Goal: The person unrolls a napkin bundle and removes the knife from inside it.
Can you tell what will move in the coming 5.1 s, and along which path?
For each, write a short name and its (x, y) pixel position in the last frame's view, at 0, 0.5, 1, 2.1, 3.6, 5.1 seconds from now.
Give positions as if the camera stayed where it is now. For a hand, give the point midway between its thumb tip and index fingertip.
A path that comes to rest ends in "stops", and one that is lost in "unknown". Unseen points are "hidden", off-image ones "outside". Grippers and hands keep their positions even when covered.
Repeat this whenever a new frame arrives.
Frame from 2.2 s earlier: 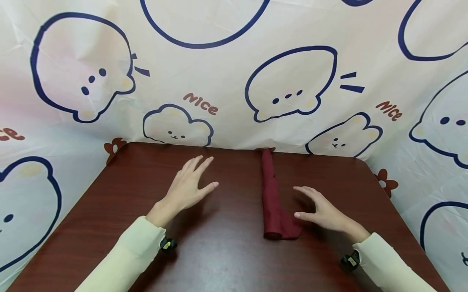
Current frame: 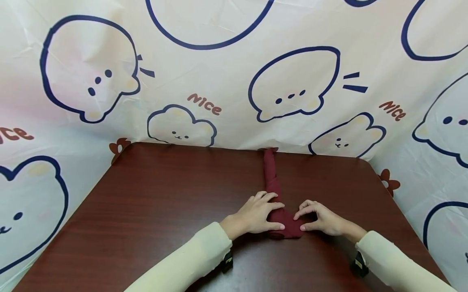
dark red cloth napkin: (276, 203) (275, 202) (272, 203) (269, 205) (264, 208) (260, 207)
left hand: (280, 217) (276, 216) (270, 214) (265, 214) (261, 211) (252, 212)

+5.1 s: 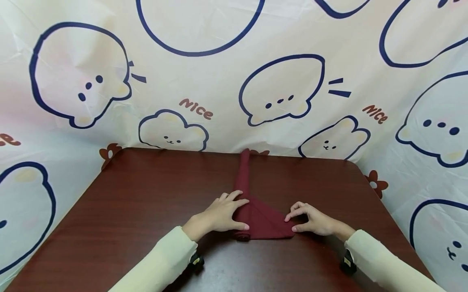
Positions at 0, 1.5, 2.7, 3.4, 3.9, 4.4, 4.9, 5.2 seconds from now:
dark red cloth napkin: (252, 209) (250, 209) (243, 210) (242, 209) stops
left hand: (244, 214) (246, 211) (225, 215) (221, 214) (233, 212) (229, 216) (226, 215) (224, 214)

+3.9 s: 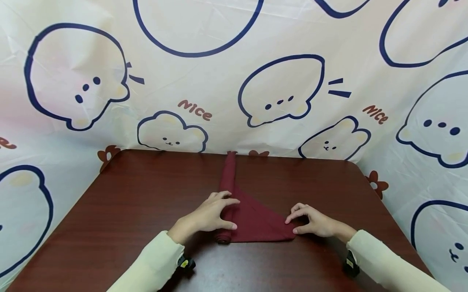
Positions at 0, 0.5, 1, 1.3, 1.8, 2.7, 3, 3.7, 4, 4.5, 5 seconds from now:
dark red cloth napkin: (242, 211) (241, 211) (239, 211) (238, 211) (236, 210) stops
left hand: (233, 214) (229, 218) (226, 218) (224, 216) (217, 216) (206, 215) (205, 215) (205, 215) (204, 211) (216, 206) (217, 212)

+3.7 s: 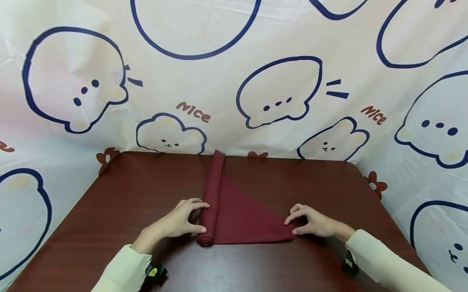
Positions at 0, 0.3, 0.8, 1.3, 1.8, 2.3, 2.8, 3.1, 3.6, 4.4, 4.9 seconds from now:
dark red cloth napkin: (232, 212) (231, 212) (232, 211) (232, 212) (231, 211) (230, 212) (228, 210) (228, 210) (225, 209) stops
left hand: (203, 217) (203, 213) (215, 208) (216, 214) (212, 214) (210, 213) (204, 213) (201, 212) (196, 212) (187, 212) (191, 206)

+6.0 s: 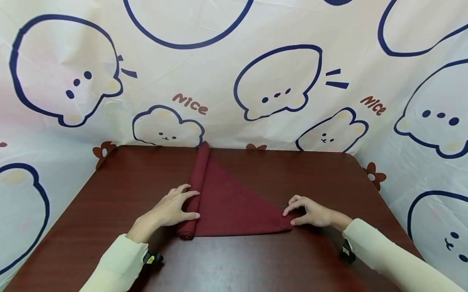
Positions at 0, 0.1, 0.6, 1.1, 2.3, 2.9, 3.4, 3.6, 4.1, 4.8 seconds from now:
dark red cloth napkin: (221, 203) (220, 203) (217, 202) (216, 203) (216, 203) (215, 202) (213, 202) stops
left hand: (195, 204) (193, 205) (183, 207) (182, 207) (192, 206) (189, 205) (184, 204) (183, 204) (180, 204) (171, 205)

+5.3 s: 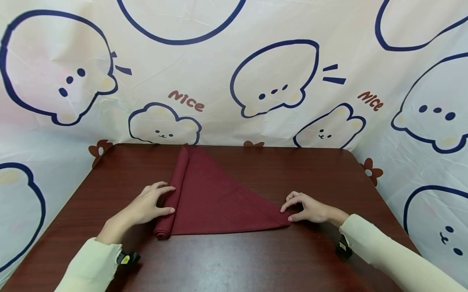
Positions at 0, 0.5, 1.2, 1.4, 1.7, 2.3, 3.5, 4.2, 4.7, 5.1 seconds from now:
dark red cloth napkin: (208, 199) (207, 199) (204, 198) (203, 198) (201, 198) (201, 198) (197, 198) stops
left hand: (170, 199) (180, 204) (164, 203) (157, 202) (154, 203) (168, 206) (147, 203) (146, 204) (147, 203) (156, 206)

